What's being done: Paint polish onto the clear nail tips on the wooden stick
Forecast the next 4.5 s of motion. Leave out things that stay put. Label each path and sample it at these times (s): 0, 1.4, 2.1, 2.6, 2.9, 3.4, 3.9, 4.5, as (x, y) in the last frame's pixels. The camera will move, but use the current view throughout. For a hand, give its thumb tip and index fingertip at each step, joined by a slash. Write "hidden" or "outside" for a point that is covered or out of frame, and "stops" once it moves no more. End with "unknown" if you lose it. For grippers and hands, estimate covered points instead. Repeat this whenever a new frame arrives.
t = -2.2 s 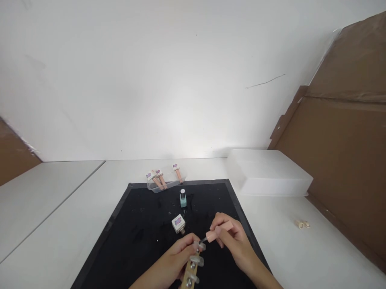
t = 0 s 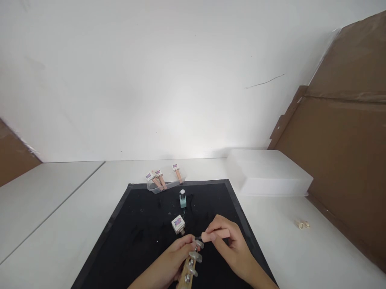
right hand: (211, 233)/(208, 240) (210, 225)/(211, 232) (209, 229)/(207, 237) (209, 233)/(206, 241) (209, 233)/(205, 238) (209, 230)/(209, 240) (212, 230)/(214, 244) (214, 228)/(218, 243)

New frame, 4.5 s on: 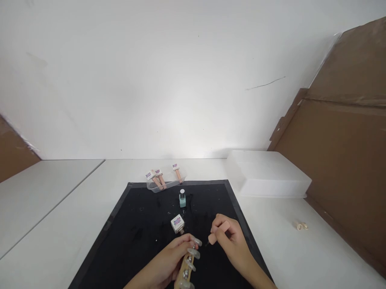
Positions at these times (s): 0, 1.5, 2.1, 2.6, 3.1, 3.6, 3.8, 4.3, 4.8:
right hand: (213, 226)/(217, 241) (214, 220)/(216, 234) (214, 220)/(215, 233) stops

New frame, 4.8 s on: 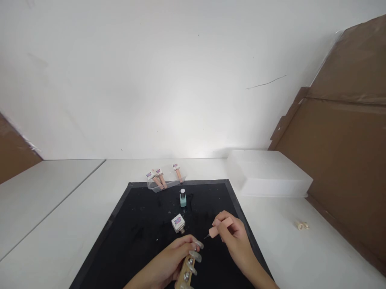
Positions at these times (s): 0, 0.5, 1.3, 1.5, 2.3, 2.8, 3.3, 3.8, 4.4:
right hand: (215, 219)/(215, 231) (215, 220)/(215, 232) (215, 220)/(216, 233) (215, 219)/(216, 234) (212, 226)/(212, 238) (212, 226)/(211, 239) (212, 226)/(211, 238) (210, 226)/(209, 238) (210, 228)/(212, 240)

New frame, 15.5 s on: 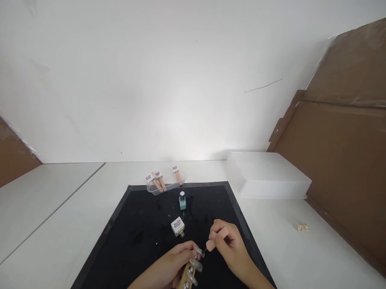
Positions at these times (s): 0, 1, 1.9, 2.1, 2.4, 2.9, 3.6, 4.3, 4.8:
right hand: (210, 230)/(214, 248) (210, 230)/(211, 245) (208, 230)/(209, 244) (208, 229)/(210, 243) (209, 230)/(209, 241) (210, 229)/(212, 244) (208, 232)/(214, 250) (210, 231)/(216, 249) (209, 228)/(208, 242)

